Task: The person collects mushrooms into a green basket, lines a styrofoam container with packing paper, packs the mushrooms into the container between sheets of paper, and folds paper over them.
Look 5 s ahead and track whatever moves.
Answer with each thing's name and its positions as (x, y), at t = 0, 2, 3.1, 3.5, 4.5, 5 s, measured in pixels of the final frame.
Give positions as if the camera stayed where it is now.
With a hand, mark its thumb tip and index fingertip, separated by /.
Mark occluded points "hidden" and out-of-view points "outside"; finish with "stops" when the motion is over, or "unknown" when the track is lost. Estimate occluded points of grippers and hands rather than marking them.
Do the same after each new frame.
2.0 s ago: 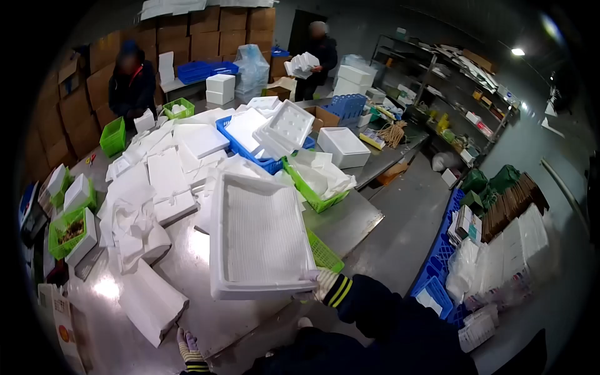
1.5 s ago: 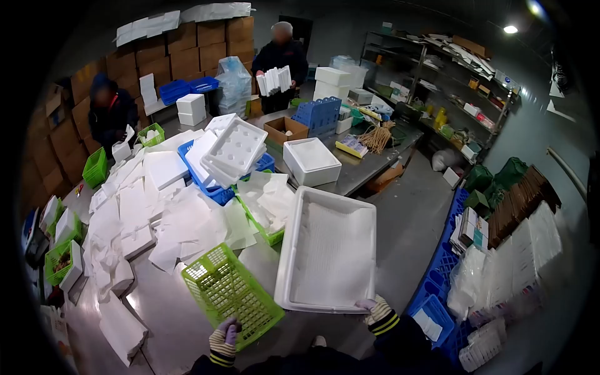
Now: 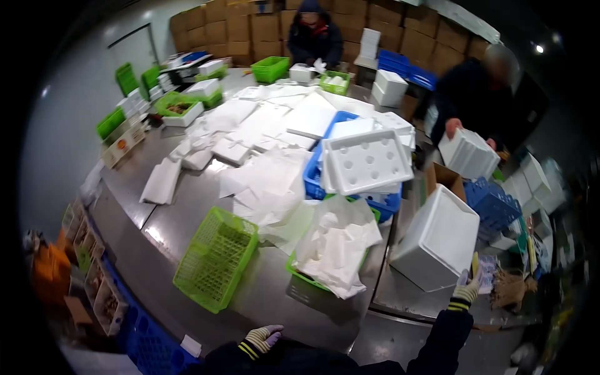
empty green plastic basket: (217, 259) (94, 236) (95, 118) (110, 115) stops
green basket of mushrooms: (175, 105) (175, 105) (175, 105) (175, 105) (176, 105) (137, 140)
white styrofoam container: (184, 116) (184, 116) (184, 116) (184, 116) (180, 123) (160, 125)
left hand: (277, 334)/(280, 326) (112, 273)/(111, 275) (90, 139)/(90, 136) (99, 121)/(99, 118) (99, 137)/(98, 128) (101, 135)/(100, 127)
right hand: (466, 271)/(479, 264) (98, 225)/(100, 218) (109, 162)/(113, 161) (111, 160)/(116, 161) (174, 109)/(176, 113) (136, 149)/(138, 151)

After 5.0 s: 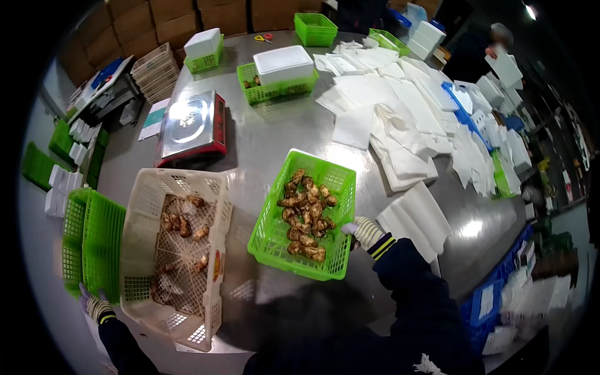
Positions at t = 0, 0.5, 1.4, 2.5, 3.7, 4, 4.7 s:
green basket of mushrooms: (305, 216) (331, 290) (484, 278) (487, 219) hidden hidden hidden
white styrofoam container: (298, 153) (334, 218) (370, 220) (447, 215) (452, 219) stops
left hand: (96, 291)/(78, 281) (238, 273)/(230, 253) (357, 250)/(338, 242) (456, 222)/(447, 215) (444, 208)/(440, 198) stops
right hand: (342, 228)/(339, 229) (364, 305)/(366, 295) (492, 295)/(495, 288) (504, 217)/(504, 211) (454, 128)/(452, 124) (433, 113)/(432, 110) (433, 105)/(435, 91)

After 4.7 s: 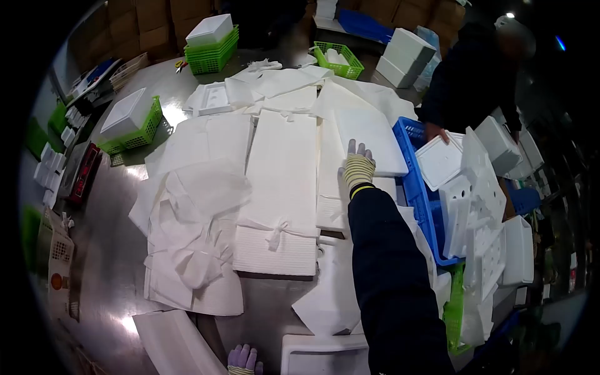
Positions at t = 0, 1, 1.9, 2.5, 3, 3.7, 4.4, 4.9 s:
flat white foam lid: (370, 142) (375, 137) (402, 166) stops
long white packing paper sheet: (333, 159) (333, 159) (342, 148) (229, 358) outside outside (334, 372) (335, 374)
right hand: (345, 169)/(355, 140) (348, 140)/(350, 134) (309, 198)/(315, 181) outside unknown

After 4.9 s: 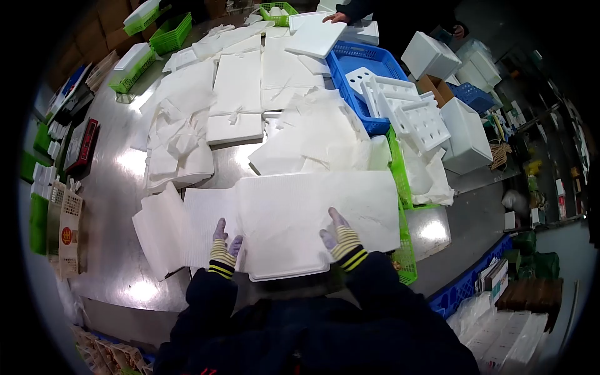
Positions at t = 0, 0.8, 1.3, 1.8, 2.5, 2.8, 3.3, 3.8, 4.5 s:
white styrofoam container: (284, 230) (284, 230) (268, 231) stops
long white packing paper sheet: (291, 223) (284, 221) (273, 233) (267, 222) (266, 222) (260, 220) (258, 232) (216, 231) (216, 231)
long white packing paper sheet: (237, 88) (237, 88) (237, 88) (237, 88) (237, 88) (239, 81) (258, 65) (251, 127) (258, 186)
left hand: (226, 229)/(215, 225) (266, 235)/(262, 220) (241, 246)/(223, 231) (261, 245)/(258, 235) (241, 109)/(239, 106) (240, 102)/(237, 101) (267, 100)/(269, 93) (262, 184)/(263, 181) (233, 259)/(216, 233)
right hand: (321, 234)/(332, 208) (285, 245)/(281, 222) (299, 241)/(310, 213) (264, 238)/(262, 221) (262, 235)/(258, 210) (263, 231)/(259, 209) (264, 232)/(259, 205) (282, 215)/(291, 188) (304, 244)/(311, 225)

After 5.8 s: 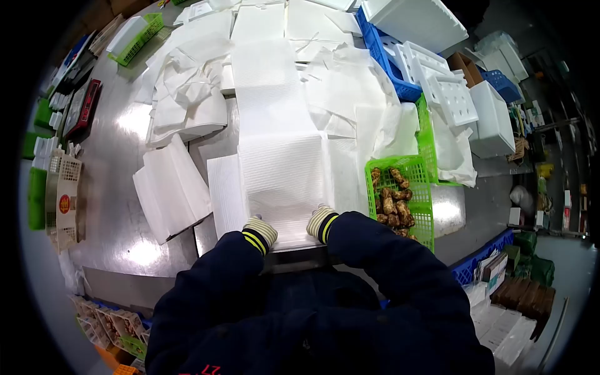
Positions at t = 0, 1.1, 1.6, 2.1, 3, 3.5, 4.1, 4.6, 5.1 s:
long white packing paper sheet: (277, 145) (281, 138) (285, 134) (285, 134) (280, 144) stops
brown matsutake mushroom: (399, 178) (399, 178) (399, 178) (397, 175) (303, 238) stops
brown matsutake mushroom: hidden hidden hidden hidden hidden hidden hidden (306, 210) (281, 229)
left hand: (266, 240)/(263, 239) (281, 253)/(277, 232) (272, 243)/(269, 241) (277, 251)/(276, 239) (285, 232)/(277, 215) (272, 235)/(272, 232) (302, 240)/(307, 228) (283, 227)/(284, 198) (271, 227)/(273, 223)
right hand: (320, 233)/(321, 231) (302, 259)/(294, 227) (332, 231)/(330, 214) (400, 180)/(402, 176) (307, 213)/(306, 208) (310, 223)/(308, 220) (397, 206)/(407, 190) (307, 222)/(312, 204) (303, 231)/(302, 224)

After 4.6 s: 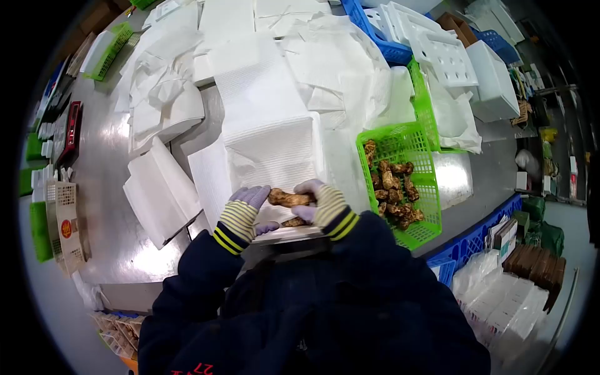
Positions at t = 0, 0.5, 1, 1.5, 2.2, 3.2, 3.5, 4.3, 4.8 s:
long white packing paper sheet: (264, 127) (264, 127) (266, 128) (262, 133) (273, 133) (274, 141) (276, 140) (277, 146) (279, 144)
brown matsutake mushroom: (291, 199) (272, 219) (272, 232) stops
brown matsutake mushroom: hidden hidden hidden hidden (384, 196) (295, 219) stops
left hand: (271, 219)/(268, 187) (263, 217)/(265, 212) (259, 198)/(258, 196) (261, 241)/(260, 227) (267, 225)/(271, 207) (271, 236)/(269, 226) (270, 206)/(267, 201) (265, 227)/(261, 225) (260, 223)/(269, 211)
right hand: (296, 210)/(299, 189) (297, 217)/(295, 210) (296, 195)/(296, 191) (305, 214)/(301, 211) (389, 200)/(395, 188) (305, 221)/(304, 216) (301, 198)/(299, 192) (304, 218)/(305, 216) (364, 208)/(362, 199)

